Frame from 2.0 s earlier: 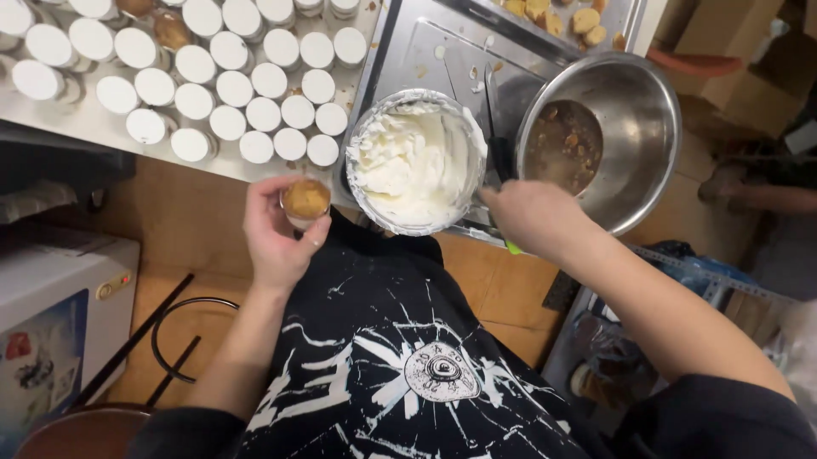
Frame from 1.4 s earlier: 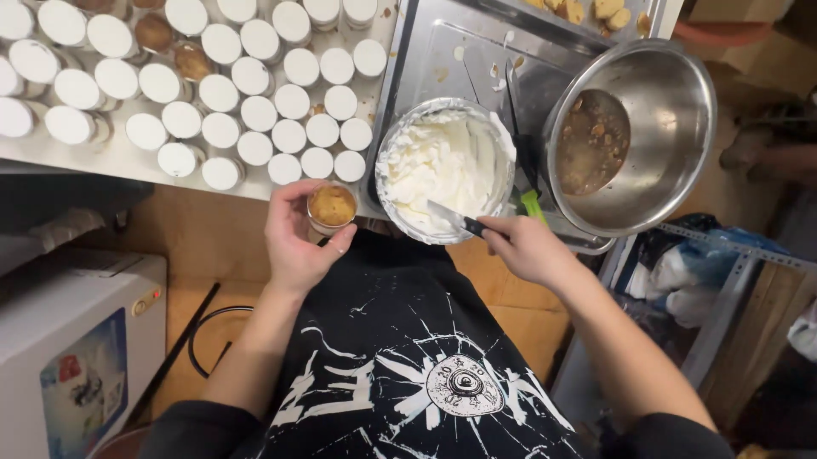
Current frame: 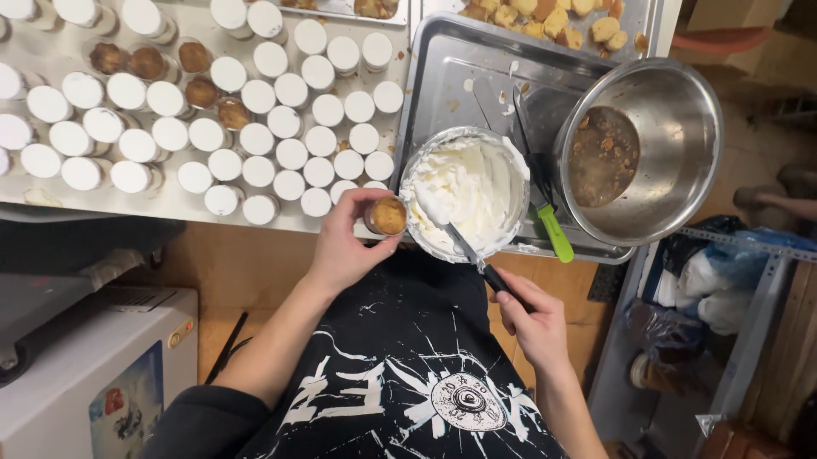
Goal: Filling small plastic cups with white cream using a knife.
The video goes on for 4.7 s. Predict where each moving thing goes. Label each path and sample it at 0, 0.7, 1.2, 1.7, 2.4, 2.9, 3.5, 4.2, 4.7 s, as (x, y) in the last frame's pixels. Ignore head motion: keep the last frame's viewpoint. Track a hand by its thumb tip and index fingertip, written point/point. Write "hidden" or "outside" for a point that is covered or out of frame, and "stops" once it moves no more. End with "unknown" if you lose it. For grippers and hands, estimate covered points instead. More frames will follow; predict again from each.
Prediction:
black-handled knife: (475, 259) (473, 249) (508, 260) (518, 269) (521, 271) (530, 253) (538, 277) (520, 267) (496, 276)
small clear plastic dessert cup: (384, 217) (404, 206) (420, 207) (436, 213) (434, 214) (436, 201) (432, 207) (429, 214) (410, 201)
left hand: (397, 232)/(380, 193) (423, 226)/(408, 185) (431, 230)/(423, 183) (435, 243)/(448, 191) (426, 246)/(447, 191) (430, 238)/(440, 188) (427, 233)/(429, 175) (396, 218)/(427, 190) (377, 190)/(420, 183)
right hand: (501, 295)/(496, 271) (505, 302)/(504, 282) (541, 318)/(545, 292) (562, 325)/(559, 300) (569, 321)/(562, 298) (572, 319)/(565, 293) (577, 335)/(577, 303) (543, 317)/(548, 284) (531, 334)/(532, 312)

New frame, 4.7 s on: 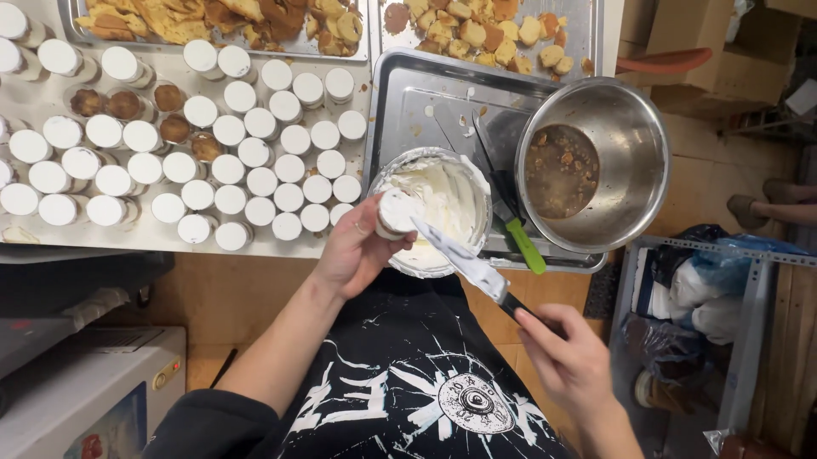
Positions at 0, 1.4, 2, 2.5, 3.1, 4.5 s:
black-handled knife: (485, 280) (497, 257) (447, 249) (484, 269) (485, 288) (481, 269)
small clear plastic dessert cup: (397, 214) (375, 219) (357, 217) (414, 225) (402, 226) (412, 249)
left hand: (365, 206)/(406, 197) (355, 198)/(378, 209) (330, 198)/(358, 198) (389, 211)/(418, 205) (378, 202)/(412, 219) (405, 212)/(414, 255)
right hand: (524, 334)/(522, 311) (530, 294)/(525, 269) (481, 264)/(463, 254) (511, 320)/(514, 295) (528, 345)/(523, 320) (506, 318)/(509, 293)

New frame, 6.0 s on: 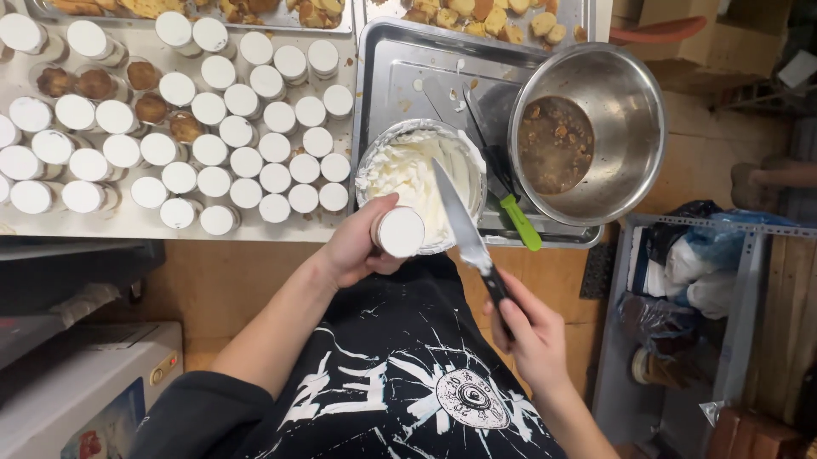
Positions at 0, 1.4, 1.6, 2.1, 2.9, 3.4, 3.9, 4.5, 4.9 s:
black-handled knife: (475, 251) (464, 234) (461, 231) (456, 231) (460, 243) (491, 220) (441, 218) (487, 191) (464, 177)
small clear plastic dessert cup: (398, 231) (403, 211) (407, 215) (369, 182) (418, 222) (396, 192) (398, 184) (262, 240) (250, 226)
left hand: (391, 193)/(401, 235) (370, 191)/(398, 199) (374, 195)/(402, 198) (349, 194)/(360, 177) (384, 217)/(410, 203) (391, 219)/(377, 191) (407, 197)/(373, 183) (291, 249)/(249, 226) (271, 227)/(233, 218)
right hand: (505, 303)/(500, 269) (486, 288)/(479, 253) (487, 281)/(475, 249) (478, 275)/(477, 253) (494, 295)/(485, 260) (512, 283)/(510, 242) (463, 272)/(455, 232) (507, 248)/(493, 216) (489, 232)/(476, 206)

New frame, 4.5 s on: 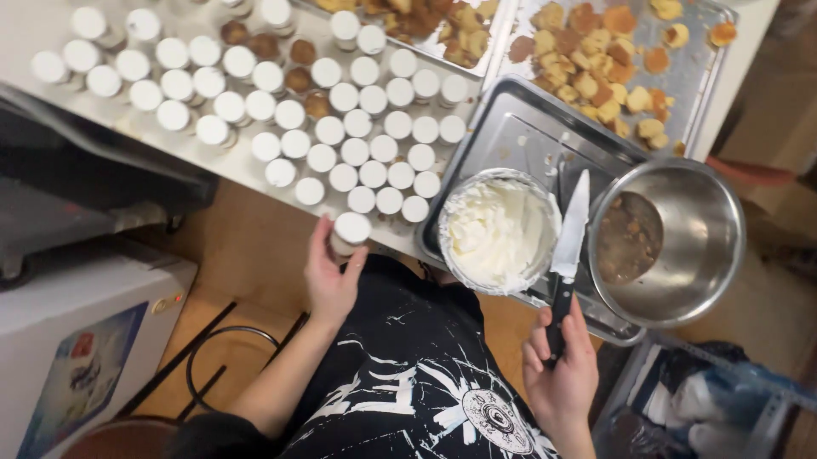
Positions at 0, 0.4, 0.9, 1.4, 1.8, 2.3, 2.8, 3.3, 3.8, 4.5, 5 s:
black-handled knife: (566, 261) (551, 242) (570, 258) (581, 286) (585, 286) (573, 290) (556, 299) (529, 301) (497, 284) (539, 318) (567, 357)
small clear plastic dessert cup: (349, 233) (328, 214) (310, 211) stops
small clear plastic dessert cup: (234, 33) (234, 33) (234, 33) (234, 33) (204, 33) (149, 5) (351, 143) (404, 221) (426, 248) (503, 267) (503, 276)
left hand: (366, 250)/(339, 217) (342, 221)/(314, 202) (269, 188)/(243, 178) (223, 38)/(186, 14) (226, 45)/(177, 10) (163, 31)/(154, 20) (310, 165)/(297, 123) (398, 244)/(359, 190) (431, 275)/(403, 220) (501, 300)/(497, 245) (496, 304)/(499, 252)
right hand: (570, 320)/(562, 285) (559, 300)/(551, 271) (572, 310)/(566, 277) (578, 336)/(577, 302) (584, 337)/(586, 305) (575, 343)/(582, 311) (590, 334)/(580, 303) (563, 327)/(544, 301) (526, 306)/(509, 287) (546, 372)/(557, 355) (599, 424)/(601, 397)

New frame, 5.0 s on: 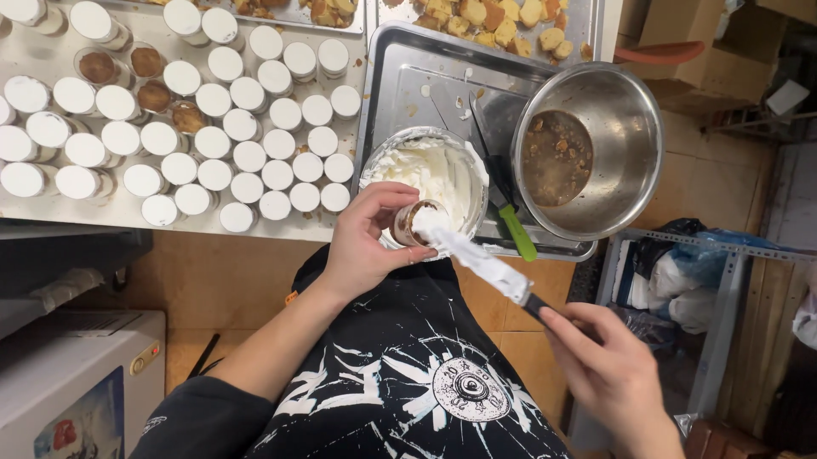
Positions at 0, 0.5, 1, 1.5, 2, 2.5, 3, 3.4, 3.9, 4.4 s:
black-handled knife: (509, 283) (534, 300) (550, 298) (425, 239) (487, 255) (505, 295) (493, 299) (507, 291) (481, 293) (441, 232)
small clear plastic dessert cup: (419, 224) (422, 235) (400, 220) (331, 205) (383, 207) (410, 218) (405, 226) (406, 233) (393, 224) (312, 200)
left hand: (429, 254)/(417, 201) (432, 262)/(421, 212) (412, 248)/(395, 200) (349, 225)/(316, 186) (383, 229)/(379, 185) (414, 248)/(413, 193) (405, 260)/(406, 201) (411, 267)/(409, 211) (415, 242)/(375, 205) (339, 217)/(292, 183)
right hand: (551, 336)/(546, 311) (593, 367)/(571, 328) (607, 356)/(594, 316) (440, 258)/(432, 238) (508, 305)/(503, 271) (536, 345)/(535, 324) (534, 348)/(528, 324) (547, 350)/(542, 321) (522, 352)/(520, 320) (457, 252)/(451, 229)

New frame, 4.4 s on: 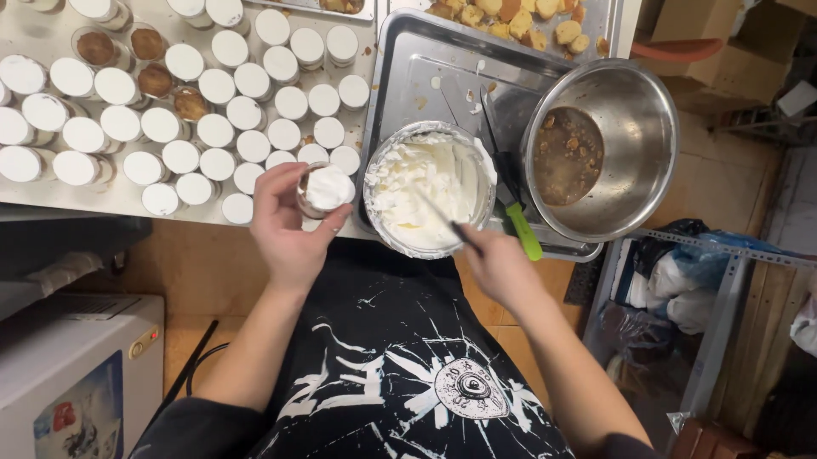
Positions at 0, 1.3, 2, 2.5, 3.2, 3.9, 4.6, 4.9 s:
black-handled knife: (453, 227) (459, 239) (515, 307) (522, 303) (495, 310) (491, 292) (495, 279) (477, 290)
small clear plastic dessert cup: (325, 190) (356, 181) (415, 232) (417, 244) (407, 227) (409, 232) (411, 220) (392, 215)
left hand: (352, 208)/(306, 172) (364, 207)/(351, 159) (398, 258)/(417, 207) (383, 256)/(420, 206) (366, 225)/(408, 184) (370, 226)/(410, 184) (387, 187)/(422, 198) (374, 174)/(408, 206)
right hand: (468, 248)/(463, 224) (484, 281)/(478, 250) (564, 364)/(556, 336) (549, 349)/(551, 315) (540, 353)/(526, 316) (517, 340)/(521, 307) (513, 328)/(518, 293) (503, 337)/(505, 320)

